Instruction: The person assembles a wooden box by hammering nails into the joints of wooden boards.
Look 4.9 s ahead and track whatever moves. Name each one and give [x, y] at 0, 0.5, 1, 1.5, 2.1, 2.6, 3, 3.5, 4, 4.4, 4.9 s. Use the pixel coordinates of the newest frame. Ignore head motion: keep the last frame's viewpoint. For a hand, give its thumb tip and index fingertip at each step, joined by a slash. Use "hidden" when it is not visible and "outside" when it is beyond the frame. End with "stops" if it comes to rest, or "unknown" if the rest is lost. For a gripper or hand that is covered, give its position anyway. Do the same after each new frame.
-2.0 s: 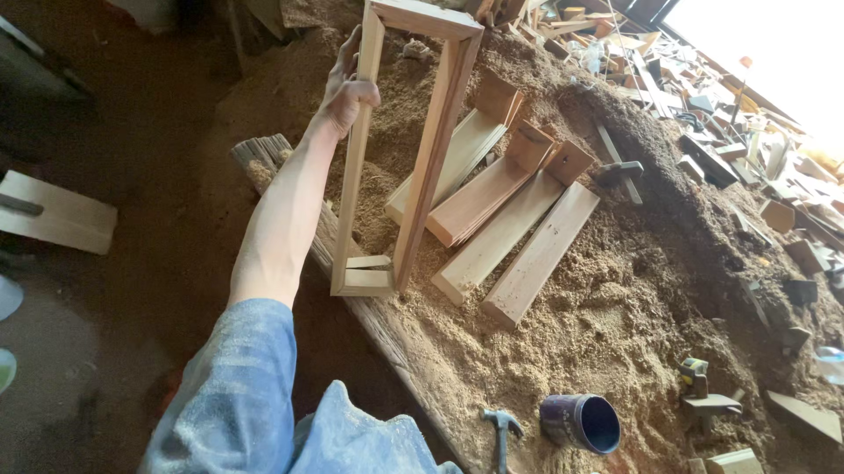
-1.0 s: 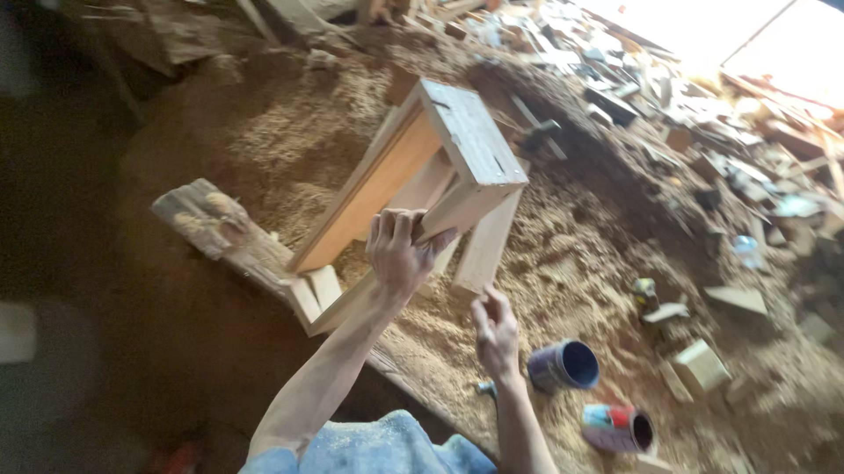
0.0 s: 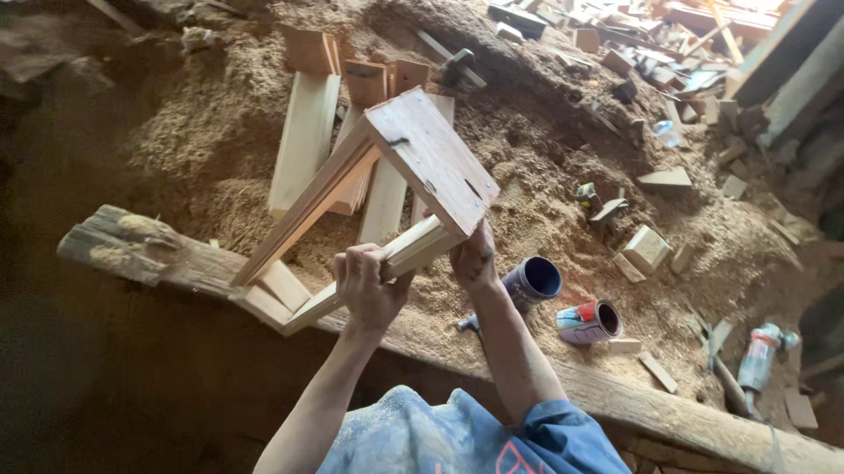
long wooden box frame: [372, 217] [317, 206] [262, 289] [268, 290] [258, 303] [250, 320] [264, 328] [274, 304] [285, 284] [295, 289] [300, 305]
left hand: [415, 261]/[385, 262] [302, 213]/[304, 227] [225, 284]/[237, 298] [236, 278]/[240, 297] [219, 304]/[217, 319] [253, 319]/[250, 324] [322, 389]/[332, 352] [303, 348]/[322, 339] [298, 330]/[313, 322] [310, 336]/[309, 317] [333, 332]/[310, 314]
right hand: [471, 209]/[448, 202] [412, 233]/[410, 204] [429, 335]/[422, 331] [420, 364]/[418, 333] [393, 386]/[417, 327] [395, 404]/[424, 341] [403, 412]/[414, 360] [408, 361]/[420, 329] [417, 325]/[415, 347] [419, 330]/[401, 367] [437, 342]/[407, 389]

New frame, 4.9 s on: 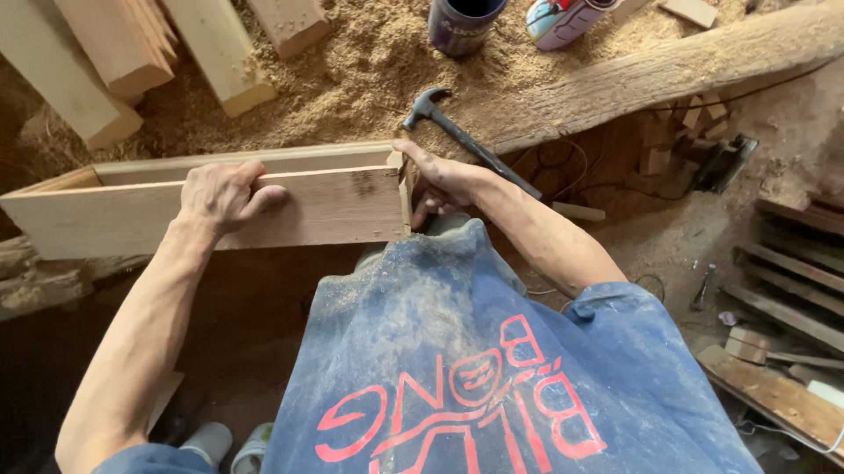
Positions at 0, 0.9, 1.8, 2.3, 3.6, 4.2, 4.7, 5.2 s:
long wooden box frame: [218, 198] [235, 178] [269, 163] [278, 157] [258, 167] [220, 196] [243, 232] [172, 243]
left hand: [283, 192]/[248, 183] [283, 146]/[272, 157] [356, 137]/[336, 156] [368, 135]/[347, 152] [382, 137]/[366, 142] [301, 228]/[313, 154] [311, 241]/[319, 172] [378, 217]/[325, 133]
right hand: [400, 139]/[399, 200] [401, 232]/[406, 139] [406, 215]/[414, 135] [402, 220]/[415, 134] [407, 216]/[419, 135] [410, 226]/[409, 140] [416, 222]/[391, 161] [373, 213]/[354, 134]

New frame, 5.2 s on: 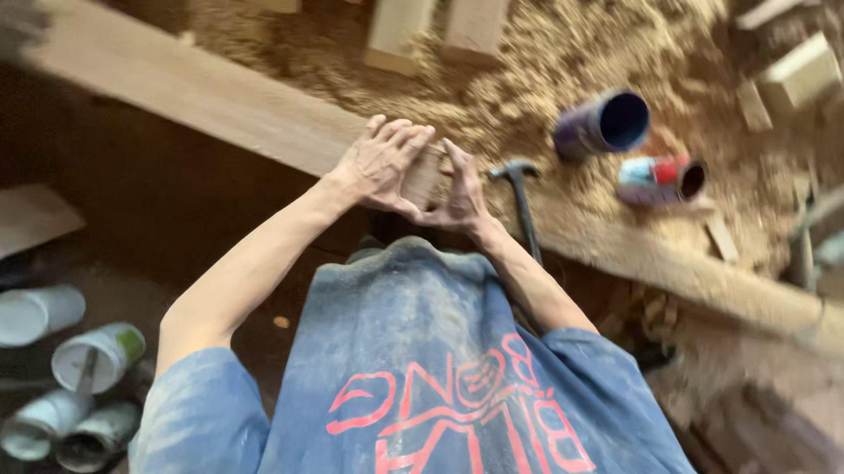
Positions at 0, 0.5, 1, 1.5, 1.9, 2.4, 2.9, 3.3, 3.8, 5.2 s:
long wooden box frame: [237, 112] [303, 117] [318, 118] [318, 122] [310, 133] [317, 123] [327, 119] [322, 117] [311, 115] [353, 129]
claw hammer: [524, 211] [524, 211] [524, 211] [524, 211] [524, 211] [524, 211] [524, 211] [527, 226] [489, 160] [510, 274]
left hand: [417, 219]/[430, 125] [432, 199]/[440, 152] [428, 211]/[442, 165] [442, 218]/[451, 178] [445, 216]/[454, 185] [446, 214]/[456, 180] [442, 217]/[447, 177] [434, 210]/[441, 168] [437, 214]/[445, 171] [453, 222]/[464, 184]
right hand: [411, 212]/[449, 143] [417, 228]/[450, 154] [433, 223]/[450, 173] [425, 244]/[445, 185] [432, 249]/[434, 200] [438, 237]/[440, 190] [453, 217]/[466, 175] [515, 230]/[526, 218] [477, 173]/[468, 163] [507, 251]/[511, 245]

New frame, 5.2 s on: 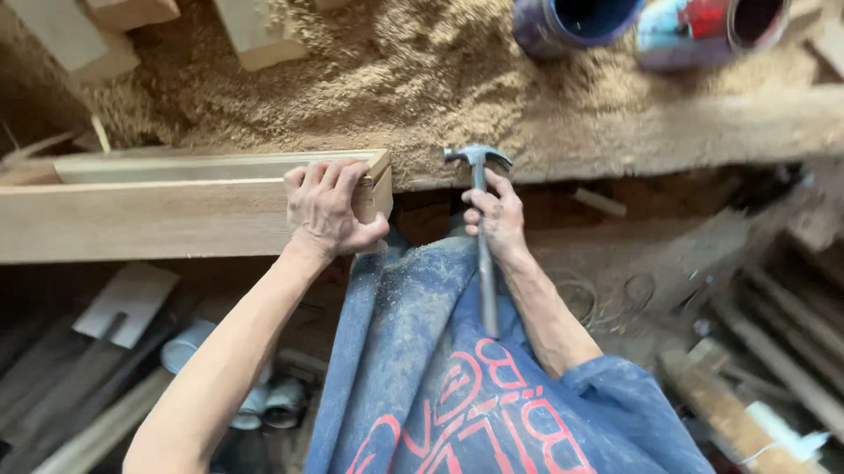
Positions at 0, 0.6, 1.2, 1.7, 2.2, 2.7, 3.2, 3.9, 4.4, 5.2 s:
long wooden box frame: [185, 204] [243, 229] [202, 251] [149, 235] [175, 238] [231, 203] [213, 227] [212, 209] stops
claw hammer: [483, 221] [487, 233] [510, 151] [506, 132] stops
left hand: [379, 214]/[365, 167] [432, 220]/[418, 175] [420, 217]/[392, 175] [183, 235]/[172, 274] [204, 283]/[216, 222] [301, 233]/[312, 207] [308, 250]/[299, 247] [401, 221]/[392, 209] [419, 229]/[389, 186] [406, 223]/[398, 198]
right hand: [473, 191]/[481, 168] [488, 201]/[500, 177] [508, 161]/[509, 122] [426, 176]/[434, 157] [393, 215]/[408, 151] [396, 227]/[422, 174] [418, 212]/[436, 205] [406, 213]/[421, 193] [441, 148]/[444, 145] [377, 148]/[413, 121]

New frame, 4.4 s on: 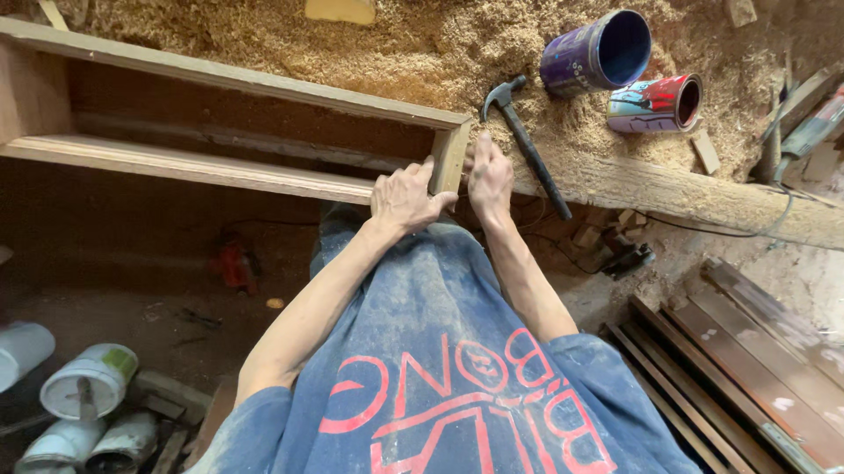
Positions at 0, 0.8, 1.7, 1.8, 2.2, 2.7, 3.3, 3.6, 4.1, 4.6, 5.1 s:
long wooden box frame: [231, 121] [234, 115] [231, 108] [231, 108] [235, 112] [234, 109] [316, 142] [320, 140] [276, 146] [253, 135] [268, 144]
claw hammer: [524, 141] [524, 141] [524, 170] [524, 188] [499, 187] [488, 183] [515, 194] [527, 196] stops
left hand: [454, 197]/[429, 156] [430, 198]/[427, 174] [444, 193]/[431, 166] [445, 191]/[433, 165] [446, 189]/[437, 165] [441, 185]/[432, 165] [419, 229]/[457, 193] [428, 225]/[454, 192] [410, 216]/[443, 193] [364, 209]/[337, 188] [371, 166]/[330, 143]
right hand: [486, 134]/[470, 145] [439, 114]/[458, 113] [528, 184]/[532, 156] [523, 206]/[529, 179] [503, 207]/[501, 184] [494, 204]/[499, 180] [518, 208]/[529, 189] [485, 219]/[511, 182] [444, 229]/[454, 192] [437, 220]/[448, 181] [480, 192]/[473, 158]

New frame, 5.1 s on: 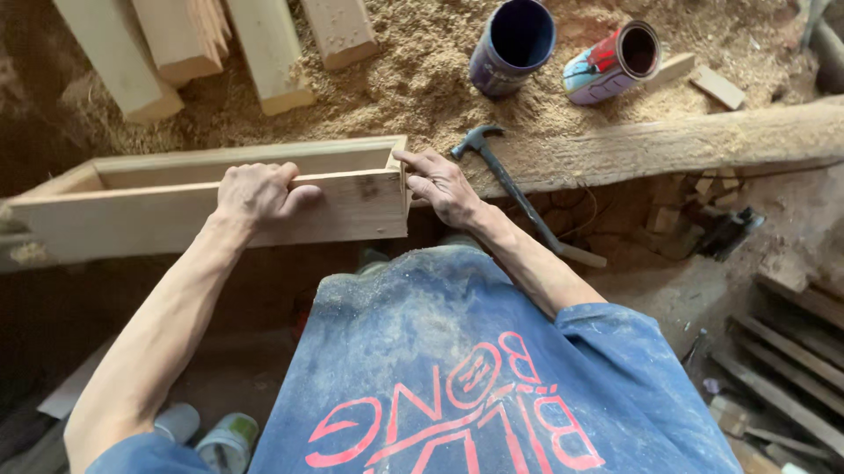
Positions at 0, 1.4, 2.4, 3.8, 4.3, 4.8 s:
long wooden box frame: [211, 198] [271, 188] [253, 208] [276, 183] [241, 214] [254, 239]
small metal nails: hidden hidden hidden [554, 37] [460, 141] [460, 205]
left hand: [317, 191]/[283, 186] [405, 151]/[396, 158] [382, 138]/[382, 146] [386, 125]/[377, 131] [373, 144]/[364, 141] [462, 203]/[453, 199]
right hand: [412, 178]/[398, 152] [434, 208]/[433, 146] [528, 60]/[528, 52] [551, 49]/[541, 36] [461, 146]/[453, 147] [467, 209]/[466, 205]

